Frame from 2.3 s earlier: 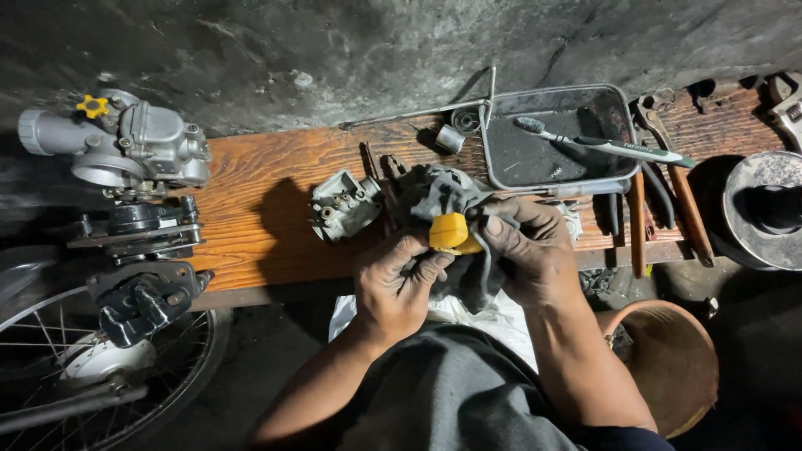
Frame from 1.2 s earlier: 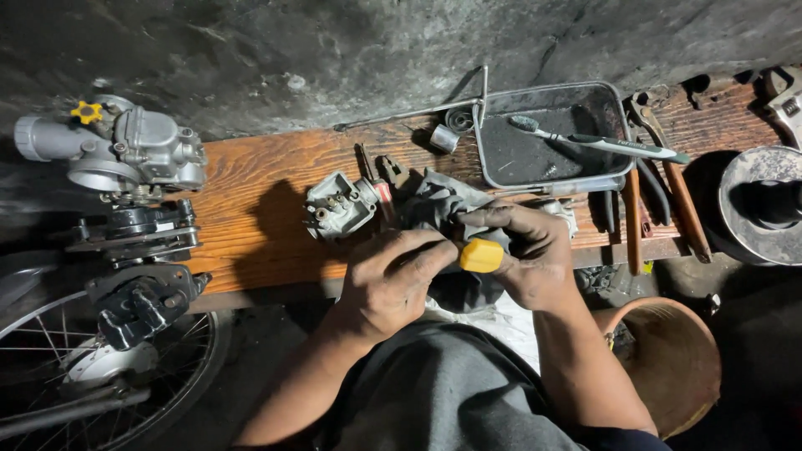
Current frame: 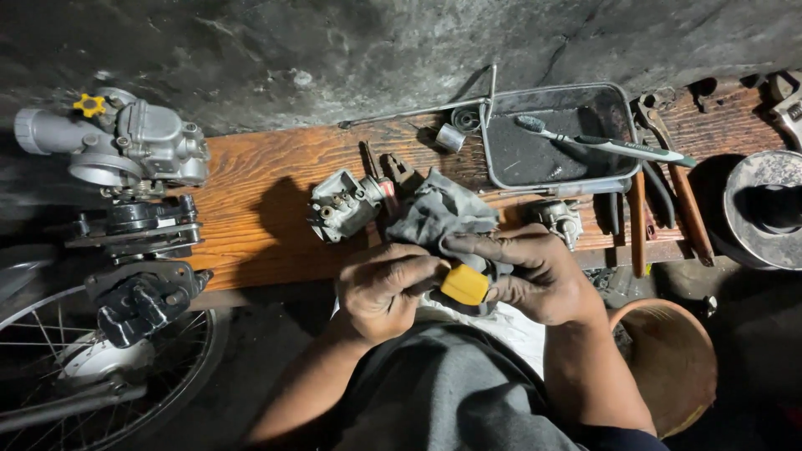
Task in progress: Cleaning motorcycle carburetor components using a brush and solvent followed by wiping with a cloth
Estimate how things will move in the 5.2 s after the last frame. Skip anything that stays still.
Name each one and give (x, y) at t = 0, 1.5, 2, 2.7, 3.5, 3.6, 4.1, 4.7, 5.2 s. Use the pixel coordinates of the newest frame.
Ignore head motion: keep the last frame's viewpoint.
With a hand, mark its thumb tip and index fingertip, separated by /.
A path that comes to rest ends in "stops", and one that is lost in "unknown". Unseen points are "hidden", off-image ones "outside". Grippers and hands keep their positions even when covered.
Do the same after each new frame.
yellow carburetor float: (462, 284) (305, 222) (350, 240) (352, 251) (399, 239) (403, 242) (425, 239) (449, 251) (435, 243)
grey cloth rag: (445, 225) (453, 212) (446, 204) (352, 121) (351, 147) stops
tiny float needle valve: hidden hidden hidden hidden hidden hidden (459, 239) (455, 246) (451, 253)
left hand: (430, 267)/(446, 264) (303, 256)/(292, 246) (338, 272)/(333, 271) (339, 283)/(330, 282) (397, 265)/(373, 224) (408, 269)/(385, 220) (429, 268)/(399, 206) (473, 282)/(429, 232) (461, 271)/(446, 258)
right hand: (481, 294)/(463, 249) (450, 262)/(449, 205) (461, 225)/(453, 203) (390, 146)/(363, 126) (501, 233)/(508, 236) (456, 219)/(470, 214) (464, 241)/(462, 235) (473, 251)/(468, 250) (462, 253)/(461, 250)

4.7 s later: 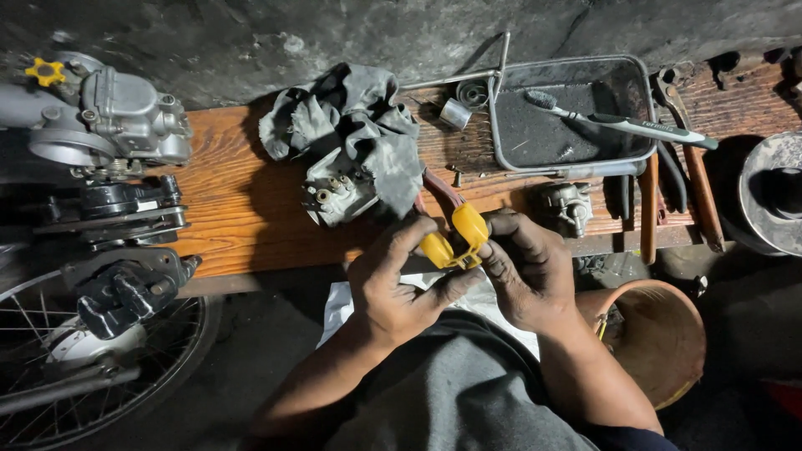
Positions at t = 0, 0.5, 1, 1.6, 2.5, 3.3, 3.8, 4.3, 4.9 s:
yellow carburetor float: (456, 239) (441, 231) (461, 222) (477, 221) (491, 230) (479, 241) (426, 233) (334, 225) (346, 206)
tiny float needle valve: (462, 234) (458, 241) (471, 247) (485, 244) (499, 260) (489, 267) (436, 259) (335, 252) hidden
left hand: (482, 273)/(436, 220) (468, 261)/(453, 247) (464, 259)/(461, 244) (474, 256)/(477, 240) (514, 278)/(492, 244) (503, 276)/(482, 243) (446, 280)/(418, 240) (340, 266)/(335, 230) (315, 225)/(333, 197)
right hand: (481, 239)/(476, 237) (470, 242)/(468, 238) (488, 248)/(489, 253) (507, 246)/(505, 254) (519, 264)/(509, 251) (500, 267)/(493, 255) (456, 265)/(455, 245) (410, 241)/(403, 190) (372, 241)/(374, 208)

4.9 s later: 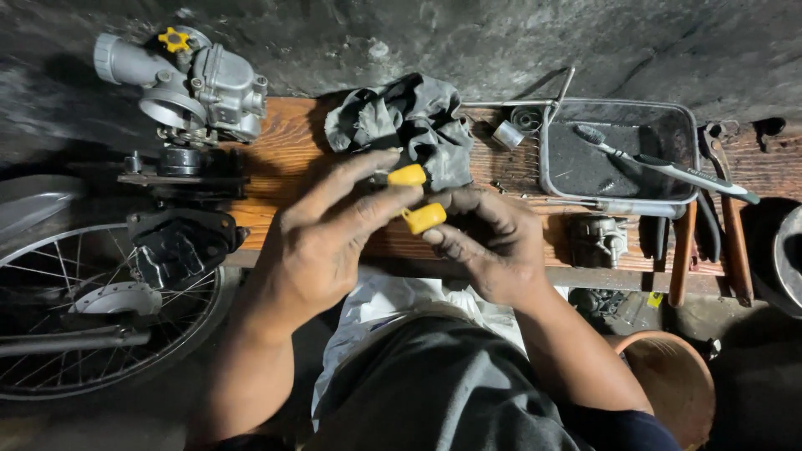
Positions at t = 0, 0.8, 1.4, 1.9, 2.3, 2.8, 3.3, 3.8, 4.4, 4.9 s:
yellow carburetor float: (415, 199) (394, 183) (394, 183) (393, 182) (395, 181) (397, 176) (390, 180) (392, 189) stops
left hand: (386, 210)/(414, 186) (369, 191)/(372, 165) (373, 195)/(374, 170) (370, 194)/(371, 170) (373, 194)/(373, 172) (377, 196)/(376, 175) (383, 206)/(378, 187) (390, 214)/(382, 207) (390, 220)/(371, 202) (380, 218)/(363, 193)
right hand: (429, 236)/(434, 207) (416, 206)/(420, 182) (414, 206)/(419, 185) (410, 203)/(411, 183) (416, 200)/(417, 184) (419, 192)/(418, 173) (416, 202)/(416, 188) (419, 207)/(417, 190) (510, 220)/(515, 210) (524, 241)/(548, 238)

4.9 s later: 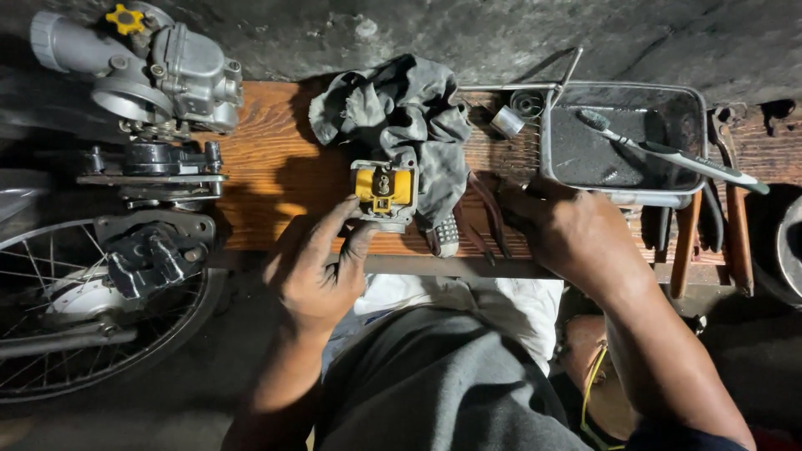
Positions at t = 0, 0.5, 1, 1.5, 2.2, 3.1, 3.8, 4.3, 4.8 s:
thin metal float pin: hidden hidden (440, 213) (410, 217) stops
left hand: (372, 225)/(352, 199) (376, 233)/(356, 206) (377, 221)/(385, 207) (380, 220)/(395, 213) (384, 218)/(396, 210) (385, 218)/(395, 207) (386, 217)/(397, 204) (393, 220)/(401, 210) (389, 221)/(372, 197)
right hand: (522, 237)/(548, 233) (516, 226)/(508, 204) (458, 215)/(464, 214) (429, 214)/(433, 216) (429, 203)/(429, 210) (429, 197)/(426, 205) (425, 201)/(425, 215) (419, 205)/(428, 225) (418, 215)/(425, 214)

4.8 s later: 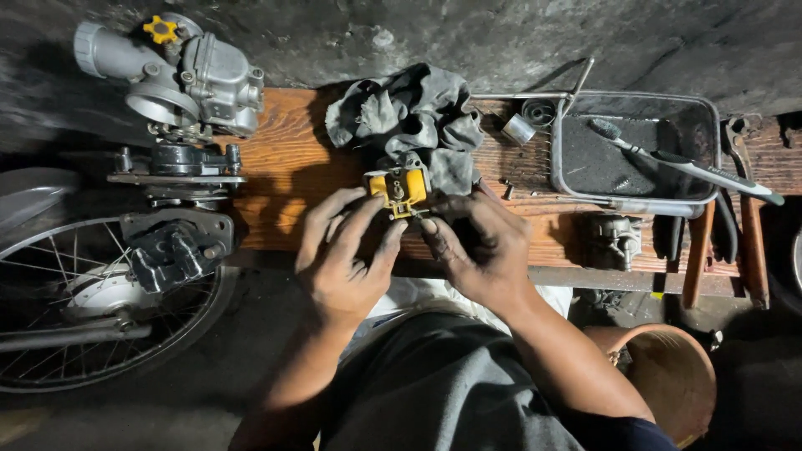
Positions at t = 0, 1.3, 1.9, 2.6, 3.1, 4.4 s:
left hand: (399, 221)/(382, 197) (390, 219)/(383, 216) (390, 212)/(382, 213) (393, 217)/(386, 222) (392, 219)/(381, 215) (411, 230)/(373, 206)
right hand: (427, 215)/(434, 214) (420, 231)/(417, 217) (424, 237)/(417, 218) (428, 234)/(414, 218) (434, 241)/(428, 218) (458, 238)/(462, 216)

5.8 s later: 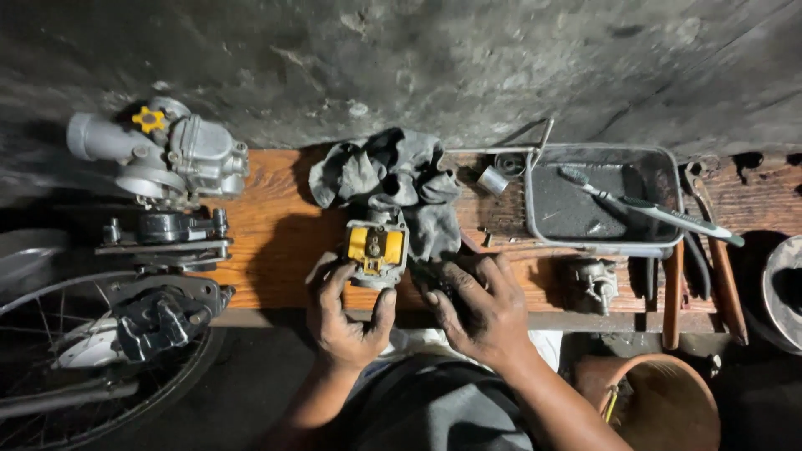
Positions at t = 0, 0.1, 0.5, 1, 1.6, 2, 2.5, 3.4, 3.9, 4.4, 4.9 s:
metal carburetor float bowl: (593, 283) (593, 283) (593, 283) (593, 283) (593, 283) (603, 285) (594, 296) (586, 197) (579, 186) (575, 188) (570, 183)
green and white toothbrush: (649, 209) (649, 209) (649, 209) (649, 209) (649, 209) (649, 209) (649, 209) (692, 224) (698, 242) (687, 259) (679, 264)
left hand: (391, 293)/(353, 266) (388, 293)/(348, 265) (388, 295)/(347, 265) (390, 297)/(347, 268) (437, 367)/(404, 355) (608, 313)/(632, 263) (633, 328)/(630, 270) (597, 225)/(616, 159) (584, 215)/(603, 149) (579, 221)/(596, 153) (578, 220)/(591, 153)
right hand: (436, 292)/(436, 269) (436, 292)/(445, 267) (435, 294)/(444, 267) (434, 294)/(443, 268) (450, 305)/(461, 270) (663, 304)/(670, 288) (680, 230)/(695, 207) (702, 236)/(692, 226) (710, 251)/(689, 245) (702, 263)/(676, 265) (689, 269)/(676, 265)

